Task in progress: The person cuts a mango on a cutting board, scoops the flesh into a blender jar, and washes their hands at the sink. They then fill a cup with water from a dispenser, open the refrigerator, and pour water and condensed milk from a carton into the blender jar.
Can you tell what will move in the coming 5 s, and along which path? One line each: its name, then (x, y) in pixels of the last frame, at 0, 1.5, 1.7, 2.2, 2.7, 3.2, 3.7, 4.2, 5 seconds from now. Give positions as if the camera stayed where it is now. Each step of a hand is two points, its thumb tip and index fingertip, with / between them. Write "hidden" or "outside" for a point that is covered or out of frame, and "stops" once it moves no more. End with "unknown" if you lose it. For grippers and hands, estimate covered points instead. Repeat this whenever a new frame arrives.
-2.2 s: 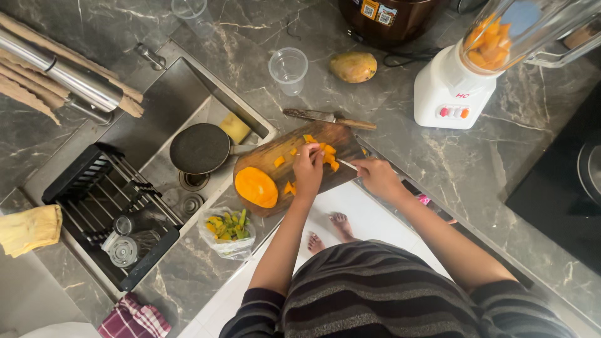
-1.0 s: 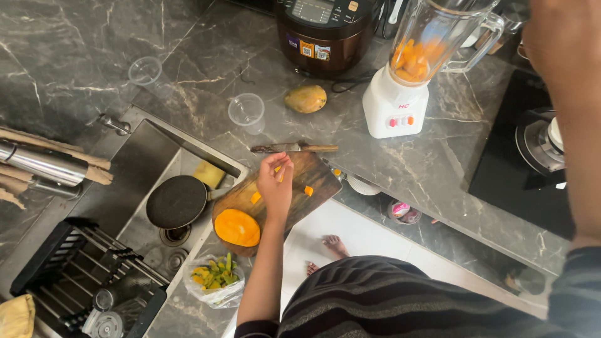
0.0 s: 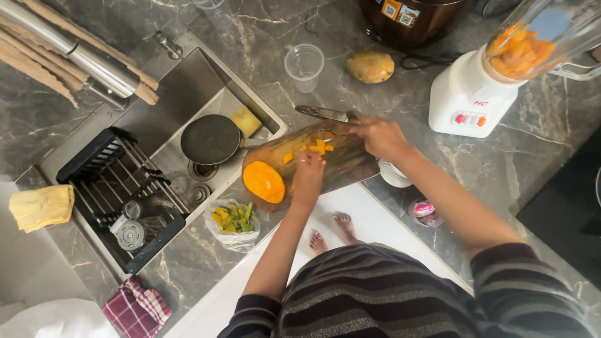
metal spoon: hidden (548, 5) (494, 45) (406, 110) (353, 150) (314, 154) (322, 154) (332, 155) outside
diced mango pieces: (320, 147) outside outside hidden hidden hidden hidden hidden hidden
diced mango pieces: hidden hidden hidden hidden (301, 144) (303, 147) (314, 147) (318, 142) outside
left hand: (325, 163)/(319, 155) (327, 142)/(321, 129) (352, 147)/(347, 134) (386, 146)/(382, 130) (280, 159)/(277, 146) (302, 156)/(297, 138) (310, 153)/(308, 141) (317, 148)/(315, 132) outside
right hand: (371, 137)/(352, 130) outside outside outside (366, 180)/(363, 162) (328, 181)/(326, 161) (338, 170)/(332, 158) (347, 167)/(341, 156) outside

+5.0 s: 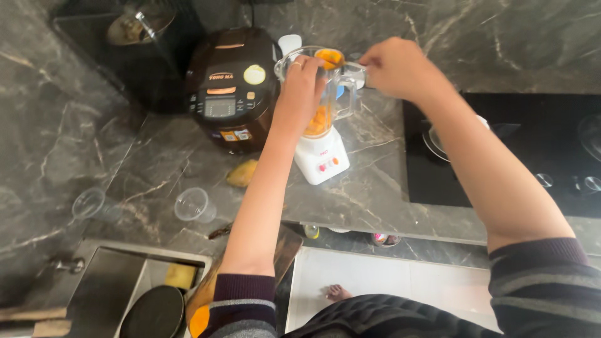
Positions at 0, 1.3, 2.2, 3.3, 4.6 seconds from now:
metal spoon: (347, 63) (249, 275) (252, 273) (286, 184) hidden
small mango strips: (236, 300) (236, 300) (233, 269) (259, 184) hidden
left hand: (324, 82)/(322, 63) (210, 290)/(196, 283) (243, 271)/(233, 267) (248, 248)/(233, 236) (227, 221)/(205, 205)
right hand: (368, 68)/(361, 59) (277, 265)/(262, 264) (277, 275)/(265, 270) (324, 191)/(311, 182) (299, 200)/(290, 196)

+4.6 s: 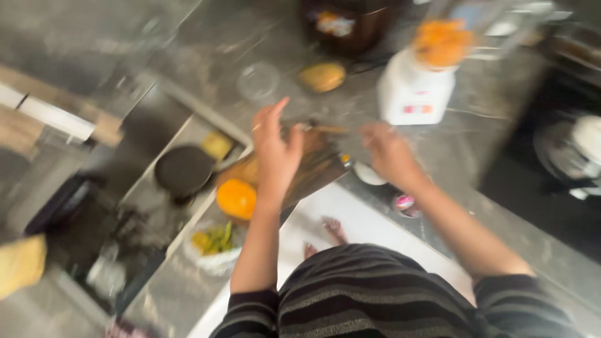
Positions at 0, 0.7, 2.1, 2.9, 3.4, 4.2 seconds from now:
wooden-handled knife: (312, 128) (306, 122) (282, 173) (261, 208) (268, 203) (268, 187)
large peeled mango piece: (237, 199) (243, 194) (255, 187) (257, 184) (252, 194) (258, 198)
left hand: (297, 128)/(284, 102) (244, 188)/(220, 190) (239, 175)/(248, 172) (236, 173)/(247, 172) (233, 178)/(241, 173) (236, 196)/(246, 179)
right hand: (370, 140)/(364, 131) (312, 146)/(304, 130) (275, 179)/(274, 169) (259, 216)/(252, 190) (266, 212)/(254, 186) (274, 196)/(258, 178)

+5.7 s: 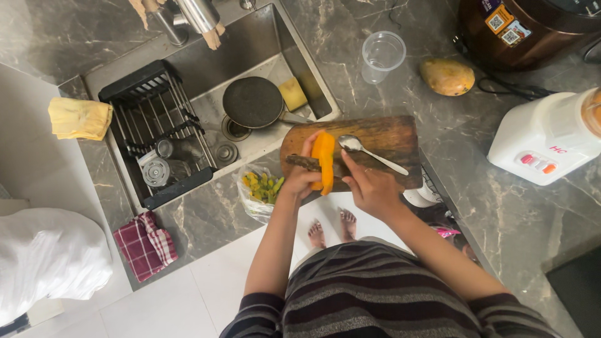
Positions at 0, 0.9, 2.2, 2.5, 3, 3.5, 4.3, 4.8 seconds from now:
wooden-handled knife: (336, 169) (333, 171) (336, 165) (333, 174) (337, 164) (342, 159) (345, 153) (347, 147)
left hand: (323, 178)/(321, 132) (329, 182)/(329, 129) (340, 176)/(327, 114) (343, 185)/(342, 130) (342, 174)/(324, 126) (343, 175)/(331, 132) (329, 167)/(328, 132) (330, 167)/(331, 135)
right hand: (344, 176)/(342, 150) (343, 176)/(339, 152) (345, 170)/(339, 145) (342, 178)/(334, 155) (342, 169)/(344, 146) (346, 167)/(346, 141) (352, 158)/(347, 137) (352, 152)/(344, 133)

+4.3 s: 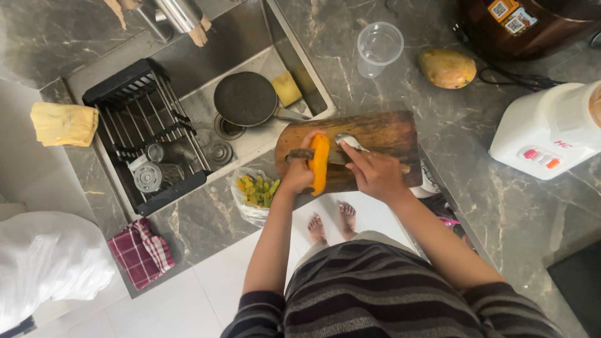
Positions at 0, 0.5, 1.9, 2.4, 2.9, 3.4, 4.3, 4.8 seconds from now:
wooden-handled knife: (340, 158) (342, 151) (333, 181) (329, 187) (330, 181) (345, 169) (344, 163) (349, 160)
large peeled mango piece: (318, 161) (327, 161) (311, 141) (316, 146) (320, 147) (312, 154) (327, 164) (326, 162)
left hand: (324, 170)/(323, 134) (326, 169)/(327, 136) (296, 126)/(308, 115) (299, 127)/(309, 121) (302, 130)/(314, 124) (299, 133)/(310, 127) (315, 141)/(331, 135) (316, 145)/(325, 135)
right hand: (347, 163)/(341, 142) (347, 156)/(339, 137) (340, 191)/(336, 167) (337, 196)/(332, 170) (337, 190)/(335, 164) (347, 175)/(347, 150) (350, 169)/(346, 145) (350, 166)/(347, 142)

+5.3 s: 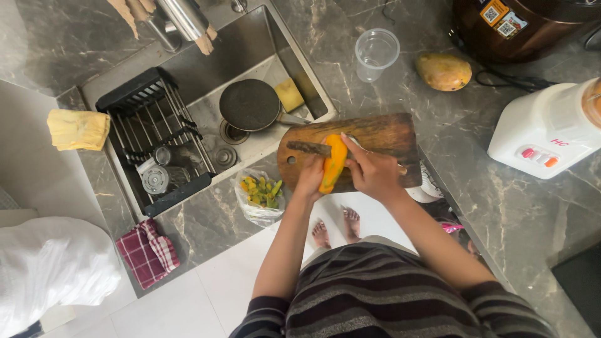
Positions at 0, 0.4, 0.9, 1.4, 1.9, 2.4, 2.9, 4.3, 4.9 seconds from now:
wooden-handled knife: (343, 154) (343, 152) (343, 163) (344, 161) (350, 158) (353, 147) (372, 125) (338, 181) (332, 171)
large peeled mango piece: (332, 163) (329, 163) (330, 166) (329, 162) (330, 160) (333, 158) (328, 159) (315, 158) (320, 161)
wide mango slice: hidden hidden hidden hidden hidden hidden (361, 150) (384, 148) (384, 148)
left hand: (322, 152)/(328, 140) (323, 154)/(330, 145) (343, 179)/(344, 174) (337, 181)/(335, 174) (340, 180)/(337, 179) (344, 178)/(337, 150) (336, 148)/(340, 147) (298, 141)/(313, 125) (307, 147)/(319, 135)
right hand: (348, 160)/(344, 137) (347, 160)/(341, 135) (346, 170)/(339, 145) (349, 166)/(346, 143) (355, 164)/(357, 149) (363, 153)/(364, 133) (359, 143)/(361, 145) (348, 189)/(344, 161) (341, 177)/(335, 150)

